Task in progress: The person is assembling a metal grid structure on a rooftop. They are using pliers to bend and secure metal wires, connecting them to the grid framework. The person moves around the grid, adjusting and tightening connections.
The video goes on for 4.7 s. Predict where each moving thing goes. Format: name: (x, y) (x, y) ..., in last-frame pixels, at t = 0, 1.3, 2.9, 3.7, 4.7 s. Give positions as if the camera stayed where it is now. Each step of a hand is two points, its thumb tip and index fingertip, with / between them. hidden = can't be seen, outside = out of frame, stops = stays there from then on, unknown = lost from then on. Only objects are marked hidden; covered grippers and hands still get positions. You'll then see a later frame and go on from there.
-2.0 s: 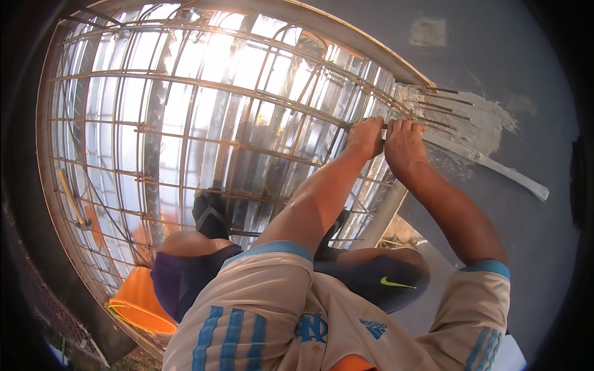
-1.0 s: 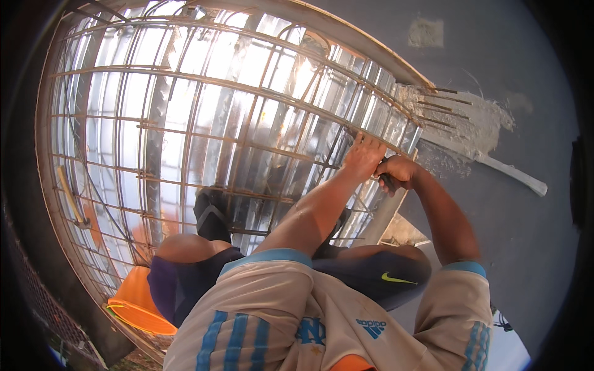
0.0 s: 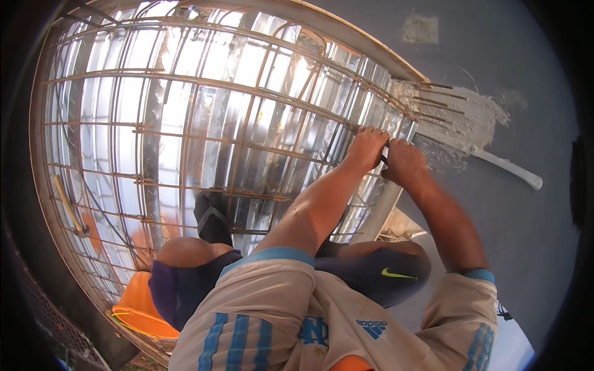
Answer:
pliers with orange and black handles: (384, 160) (385, 174) (344, 154) (276, 161) (276, 161)
thin tie wire: hidden hidden hidden (319, 53) (327, 23)
left hand: (378, 151)/(384, 142) (375, 161)/(378, 153) (306, 69)/(300, 70) (323, 27)/(310, 35) outside
right hand: (388, 163)/(394, 156) (380, 168)/(383, 175) (370, 174)/(356, 151) (334, 69)/(326, 60) (330, 71)/(342, 37)

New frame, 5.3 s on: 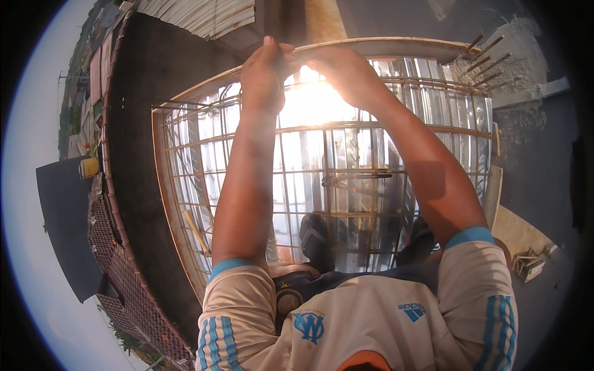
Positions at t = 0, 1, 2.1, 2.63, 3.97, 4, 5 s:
thin tie wire: (299, 59) (344, 146) (335, 145) (336, 151) (331, 157) (332, 156) (348, 146)
left hand: (267, 38)/(287, 48) (322, 134)/(319, 128) (314, 135)/(316, 129) (322, 150)/(323, 142) (322, 157)/(326, 166) (321, 156)/(325, 165) (310, 139)/(306, 133)
right hand: (317, 64)/(313, 63) (351, 157)/(348, 156) (340, 154)/(338, 155) (349, 158)/(349, 160) (342, 154)/(342, 158) (342, 154)/(343, 157) (351, 149)/(353, 149)

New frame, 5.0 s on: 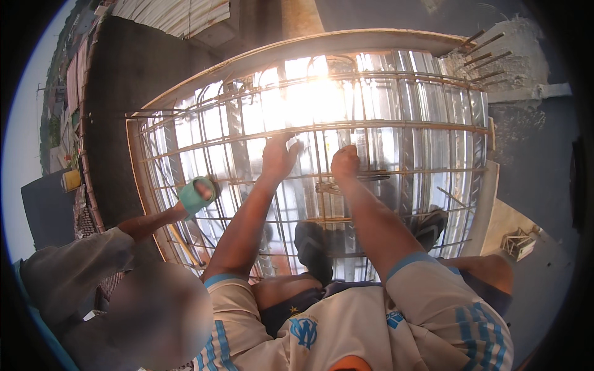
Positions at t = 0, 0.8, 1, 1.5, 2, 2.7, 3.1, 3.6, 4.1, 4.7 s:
thin tie wire: (338, 147) (312, 149) (310, 150) (307, 145) (305, 142) (306, 141) (307, 137) (311, 134) (313, 138) (320, 135)
left hand: (298, 143)/(293, 137) (297, 140)/(288, 134) (302, 144)/(288, 137) (295, 138)/(288, 136) (293, 139)/(287, 135) (293, 138)/(290, 131) (298, 125)/(296, 125) (303, 119)/(299, 118) (300, 127)/(299, 128) (313, 123)/(309, 128)
right hand: (342, 150)/(343, 150) (322, 155)/(320, 157) (320, 155)/(319, 157) (316, 152)/(313, 154) (314, 151)/(312, 148) (318, 150)/(316, 148) (316, 143)/(316, 143) (316, 140)/(314, 142) (320, 145)/(319, 152) (326, 146)/(328, 151)

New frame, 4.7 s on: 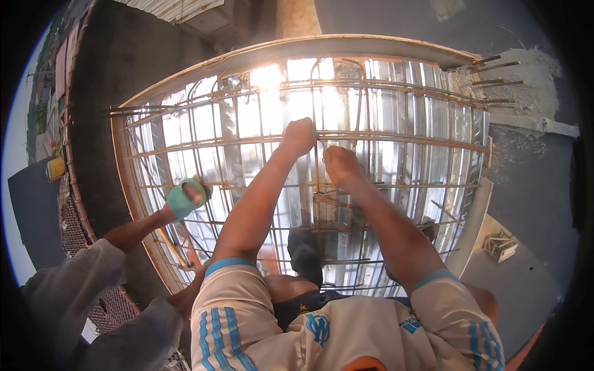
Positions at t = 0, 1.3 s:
thin tie wire: (321, 142) (337, 135)
left hand: (315, 128)/(309, 132) (325, 140)/(322, 136)
right hand: (327, 155)/(328, 159) (353, 141)/(354, 138)

